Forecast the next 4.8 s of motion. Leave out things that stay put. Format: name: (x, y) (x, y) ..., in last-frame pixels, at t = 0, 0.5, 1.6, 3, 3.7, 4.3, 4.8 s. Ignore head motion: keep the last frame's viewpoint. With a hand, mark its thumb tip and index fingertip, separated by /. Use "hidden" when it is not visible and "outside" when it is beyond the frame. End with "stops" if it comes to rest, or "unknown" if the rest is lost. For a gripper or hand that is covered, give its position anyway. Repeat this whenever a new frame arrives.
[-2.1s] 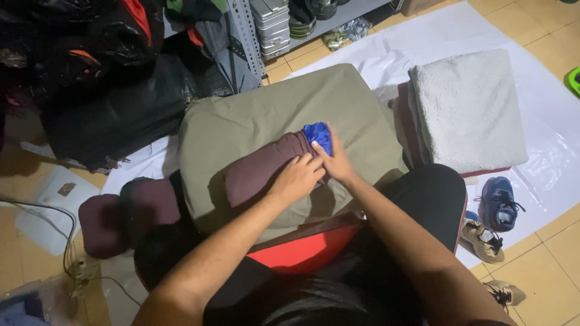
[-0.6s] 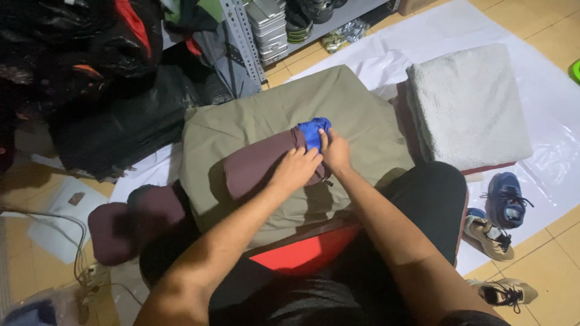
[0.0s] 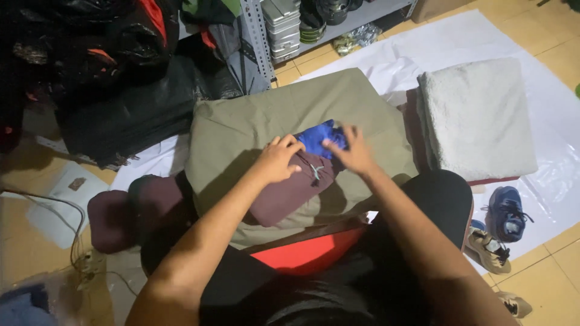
maroon drawstring stuff sack: (290, 190) (274, 175) (303, 187) (303, 183) (275, 161) (263, 165) (257, 153)
rolled blue sleeping bag: (320, 139) (321, 139) (324, 132) (331, 143) (326, 145) (318, 156) (319, 148)
left hand: (298, 170)/(302, 151) (325, 182)/(326, 156) (306, 162)/(310, 145) (304, 157)/(309, 148) (316, 186)/(315, 170) (296, 196)/(250, 157) (297, 178)/(259, 148)
right hand: (325, 140)/(337, 126) (321, 143)/(325, 126) (327, 147)/(330, 134) (334, 142)/(336, 127) (331, 133)/(333, 132) (304, 212)/(294, 160) (304, 185)/(294, 140)

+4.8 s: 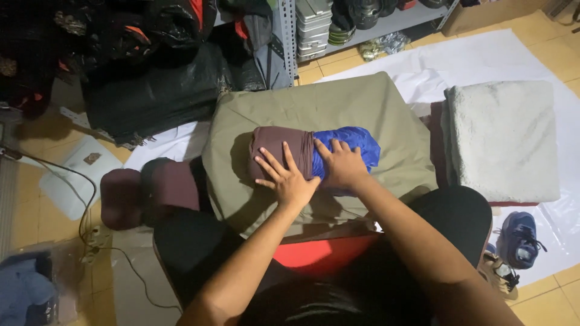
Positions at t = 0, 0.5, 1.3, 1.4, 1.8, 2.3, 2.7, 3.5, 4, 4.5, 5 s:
maroon drawstring stuff sack: (281, 149) (291, 184) (295, 148) (294, 143) (294, 132) (298, 164) (292, 152) (293, 144) (291, 159) (293, 142) (290, 143)
rolled blue sleeping bag: (343, 152) (330, 175) (343, 144) (345, 142) (349, 135) (343, 166) (348, 161) (350, 161) (344, 156) (355, 151) (353, 154)
left hand: (317, 179)/(285, 145) (284, 160)/(286, 144) (319, 168)/(271, 139) (317, 163)/(275, 130) (317, 154)/(282, 122) (296, 154)/(296, 142) (315, 160)/(287, 136) (305, 175)/(286, 143) (290, 164)/(298, 146) (317, 176)/(298, 141) (312, 177)/(294, 142)
right hand: (323, 187)/(318, 141) (337, 172)/(328, 146) (332, 177)/(328, 135) (331, 167)/(330, 131) (339, 154)/(328, 128) (352, 160)/(349, 136) (332, 194)/(322, 150) (330, 172)/(314, 154) (348, 175)/(329, 141) (322, 178)/(310, 133) (326, 181)/(308, 137)

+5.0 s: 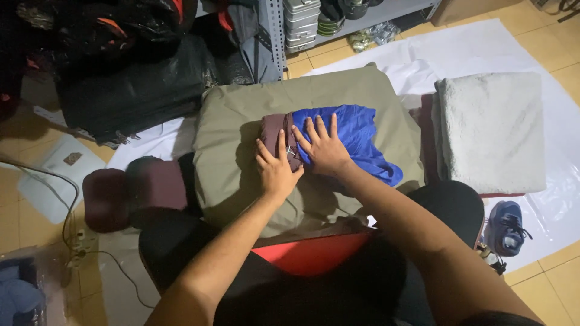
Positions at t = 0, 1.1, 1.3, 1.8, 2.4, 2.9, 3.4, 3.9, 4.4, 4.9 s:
maroon drawstring stuff sack: (277, 134) (278, 132) (279, 131) (280, 133) (291, 145) (286, 144) (280, 159) (279, 142) (279, 158) (281, 152)
rolled blue sleeping bag: (343, 143) (342, 139) (344, 139) (345, 145) (356, 160) (360, 161) (348, 157) (347, 156) (337, 144) (338, 157)
left hand: (301, 168)/(281, 132) (316, 163)/(279, 130) (314, 161)/(280, 128) (294, 162)/(284, 129) (289, 155)/(286, 129) (308, 171)/(284, 133) (274, 164)/(281, 138) (301, 177)/(277, 146) (270, 173)/(266, 154) (265, 159)/(271, 158)
right hand: (316, 172)/(295, 127) (320, 160)/(299, 129) (320, 160)/(301, 129) (322, 156)/(306, 133) (313, 179)/(301, 144) (323, 181)/(307, 141) (318, 160)/(301, 135) (309, 177)/(301, 138) (332, 178)/(308, 134) (330, 196)/(317, 153)

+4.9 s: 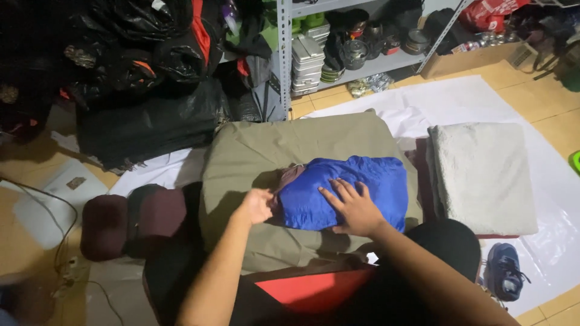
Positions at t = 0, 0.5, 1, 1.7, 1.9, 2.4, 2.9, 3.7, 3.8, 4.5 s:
maroon drawstring stuff sack: (285, 186) (282, 173) (275, 224) (262, 194) (264, 196) (271, 201) (298, 186) (277, 203) (281, 208) (270, 198)
rolled blue sleeping bag: (343, 193) (338, 203) (337, 201) (327, 198) (345, 172) (363, 144) (348, 137) stops
left hand: (270, 191)/(275, 190) (278, 172)/(278, 175) (269, 183)/(269, 188) (262, 182)/(259, 178) (255, 182)/(250, 170) (264, 202)/(264, 180) (295, 192)/(286, 161) (239, 201)/(224, 183) (229, 203)/(220, 187) (240, 215)/(235, 192)
right hand: (332, 230)/(321, 188) (341, 214)/(337, 168) (357, 204)/(357, 176) (349, 193)/(354, 192) (373, 164)/(377, 167) (380, 144)/(386, 152) (312, 203)/(312, 202) (331, 189)/(330, 195) (336, 190)/(333, 195) (289, 224)/(311, 205)

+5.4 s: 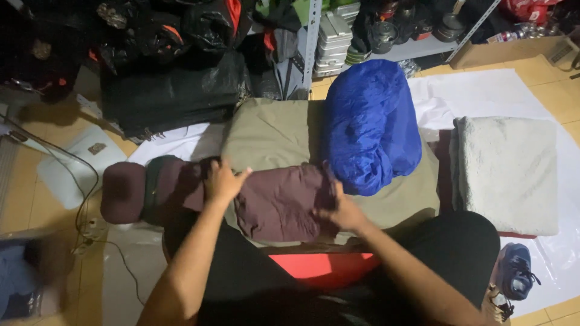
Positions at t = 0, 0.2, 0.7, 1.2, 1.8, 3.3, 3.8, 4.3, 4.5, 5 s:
maroon drawstring stuff sack: (283, 201) (285, 199) (277, 178) (269, 179) (273, 184) (278, 178) stops
left hand: (250, 169)/(230, 160) (263, 193)/(230, 179) (227, 157)/(226, 141) (217, 150)/(222, 142) (252, 175)/(226, 170) (381, 191)/(385, 182) (367, 183)/(369, 179) (372, 194)/(375, 181) (373, 198)/(374, 184) (367, 198)/(371, 184)
right hand: (318, 209)/(331, 178) (329, 227)/(340, 198) (347, 191)/(343, 190) (416, 186)/(410, 183) (337, 203)/(329, 184) (385, 184)/(393, 177) (375, 188)/(376, 186) (375, 189)/(373, 191) (374, 191)/(372, 195) (377, 190)/(376, 195)

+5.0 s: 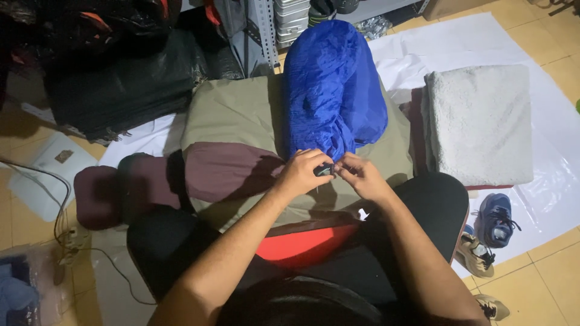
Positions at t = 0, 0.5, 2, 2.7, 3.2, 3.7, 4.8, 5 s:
maroon drawstring stuff sack: (234, 171) (235, 172) (249, 171) (271, 170) (263, 179) (255, 173) (248, 175) (248, 176)
left hand: (331, 178)/(332, 163) (334, 180)/(334, 167) (316, 178)/(315, 164) (217, 155)/(218, 155) (218, 162)/(210, 163) (207, 160)/(202, 160) (322, 174)/(318, 163) (320, 176)/(317, 165)
right hand: (338, 169)/(338, 174) (338, 172)/(339, 175) (336, 169)/(338, 156) (339, 174)/(343, 169) (343, 171)/(344, 168) (340, 168)/(339, 165) (325, 167)/(323, 166) (323, 170)/(320, 169)

